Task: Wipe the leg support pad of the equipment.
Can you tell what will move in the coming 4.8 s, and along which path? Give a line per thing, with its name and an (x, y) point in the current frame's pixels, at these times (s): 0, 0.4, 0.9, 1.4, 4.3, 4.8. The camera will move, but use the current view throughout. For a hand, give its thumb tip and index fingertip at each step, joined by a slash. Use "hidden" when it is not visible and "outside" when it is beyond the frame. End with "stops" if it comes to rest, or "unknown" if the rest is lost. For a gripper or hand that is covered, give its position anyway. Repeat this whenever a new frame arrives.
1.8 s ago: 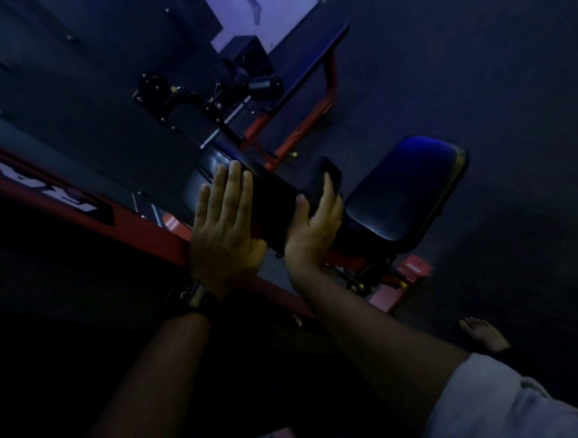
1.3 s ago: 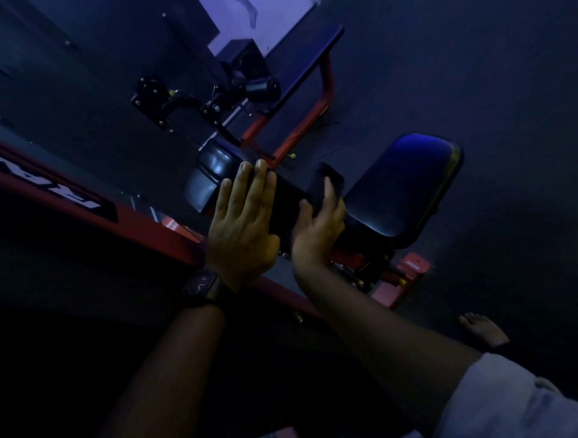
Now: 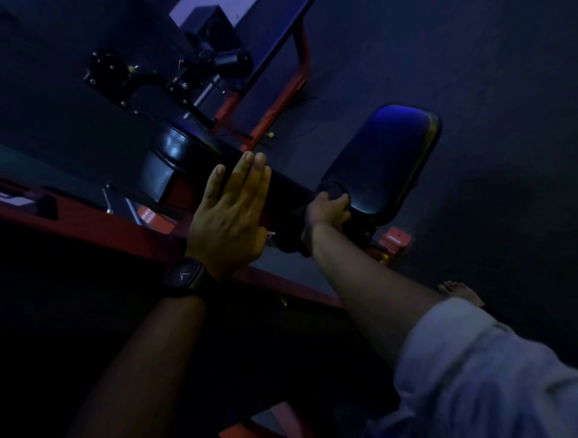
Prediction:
dark cleaning cloth: (329, 193) (313, 175) (327, 193) (329, 193) hidden hidden
right hand: (329, 196)/(347, 201) (299, 186)/(319, 169) (319, 205)/(341, 188) (317, 194)/(336, 187) unknown

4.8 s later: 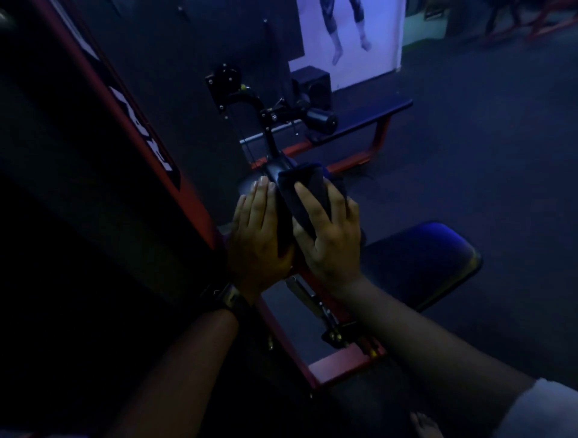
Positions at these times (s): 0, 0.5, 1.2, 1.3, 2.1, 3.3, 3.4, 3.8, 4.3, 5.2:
dark cleaning cloth: hidden (278, 163) (289, 166) (289, 165) (262, 162) (262, 155) (267, 156) (284, 169) (276, 160) (289, 169)

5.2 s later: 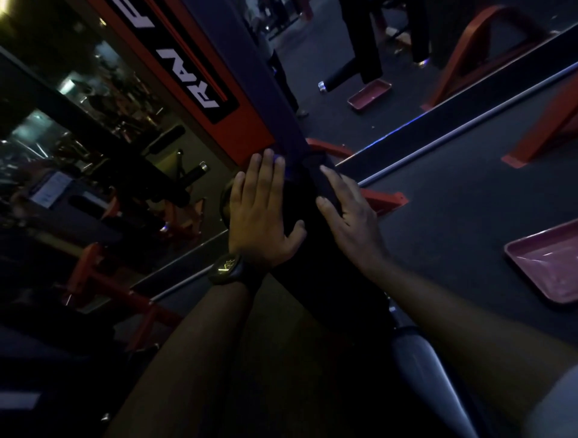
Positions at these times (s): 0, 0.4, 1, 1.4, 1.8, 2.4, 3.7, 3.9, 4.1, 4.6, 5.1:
dark cleaning cloth: (319, 181) (331, 194) (320, 178) (318, 178) (332, 195) (325, 187) (343, 211) (334, 203) (349, 219) (337, 207) (350, 223)
left hand: (300, 216)/(271, 157) (304, 220)/(274, 158) (306, 224)/(272, 159) (306, 225)/(275, 162) (309, 226)/(277, 164) (317, 224)/(285, 171) (327, 225)/(307, 181) (328, 226)/(308, 183) (330, 227)/(311, 183) (328, 225)/(312, 182) (334, 231)/(314, 185)
right hand: (319, 196)/(323, 163) (330, 212)/(336, 180) (321, 191)/(322, 160) (321, 196)/(323, 164) (335, 210)/(335, 183) (328, 199)/(328, 173) (346, 221)/(347, 199) (341, 220)/(339, 195) (352, 227)/(350, 203) (344, 222)/(341, 198) (355, 234)/(357, 214)

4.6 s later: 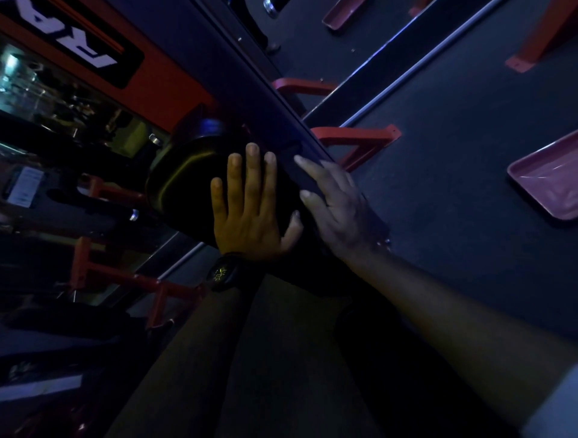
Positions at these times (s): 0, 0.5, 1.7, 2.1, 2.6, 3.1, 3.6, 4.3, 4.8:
dark cleaning cloth: (299, 174) (319, 190) (345, 213) (343, 211) (353, 219) (350, 217) (370, 235) (373, 239) (377, 241)
left hand: (291, 198)/(257, 149) (299, 205)/(261, 152) (322, 234)/(297, 181) (326, 238)/(302, 186) (332, 243)/(311, 191) (335, 247)/(318, 195) (337, 255)/(325, 203) (340, 260)/(329, 207) (341, 259)/(332, 208)
right hand: (308, 192)/(302, 161) (325, 203)/(327, 176) (346, 217)/(345, 191) (342, 215)/(340, 193) (358, 224)/(355, 203) (359, 231)/(356, 211) (372, 237)/(370, 222) (375, 242)/(372, 229) (376, 246)/(372, 242)

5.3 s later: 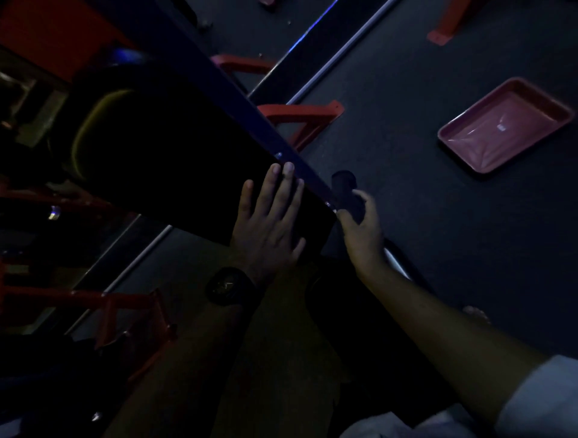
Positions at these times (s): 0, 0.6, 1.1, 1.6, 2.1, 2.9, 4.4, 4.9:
dark cleaning cloth: (345, 199) (349, 255) (346, 235) (339, 248) (343, 240) (345, 234) (43, 116) (29, 101)
left hand: (295, 235)/(291, 176) (270, 260)/(285, 214) (276, 261)/(299, 221) (275, 263)/(300, 227) (278, 263)/(302, 227) (280, 265)/(304, 229) (148, 219)/(104, 179) (148, 214)/(92, 169)
right hand: (343, 212)/(357, 194) (339, 260)/(355, 253) (335, 240)/(348, 234) (326, 253)/(333, 244) (330, 245)/(347, 236) (343, 241)/(349, 235) (55, 143)/(34, 83) (28, 123)/(32, 73)

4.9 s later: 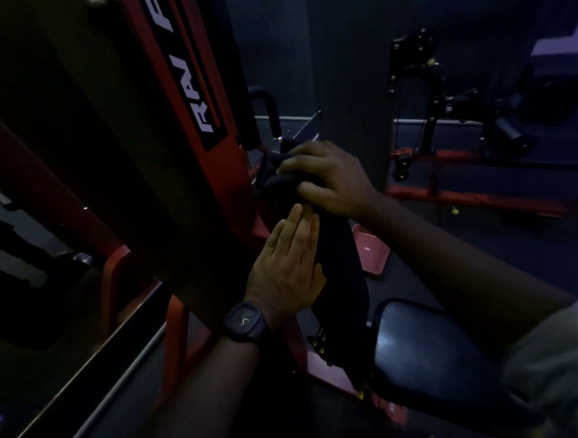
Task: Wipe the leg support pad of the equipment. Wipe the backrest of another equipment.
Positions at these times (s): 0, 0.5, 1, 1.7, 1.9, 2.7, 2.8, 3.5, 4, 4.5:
dark cleaning cloth: (282, 172) (362, 226) (473, 246) outside outside hidden hidden hidden hidden hidden
left hand: (314, 256)/(307, 211) (327, 273)/(326, 227) (492, 266)/(468, 234) outside unknown
right hand: (299, 176)/(283, 160) (371, 227)/(367, 224) (491, 251)/(487, 234) outside unknown

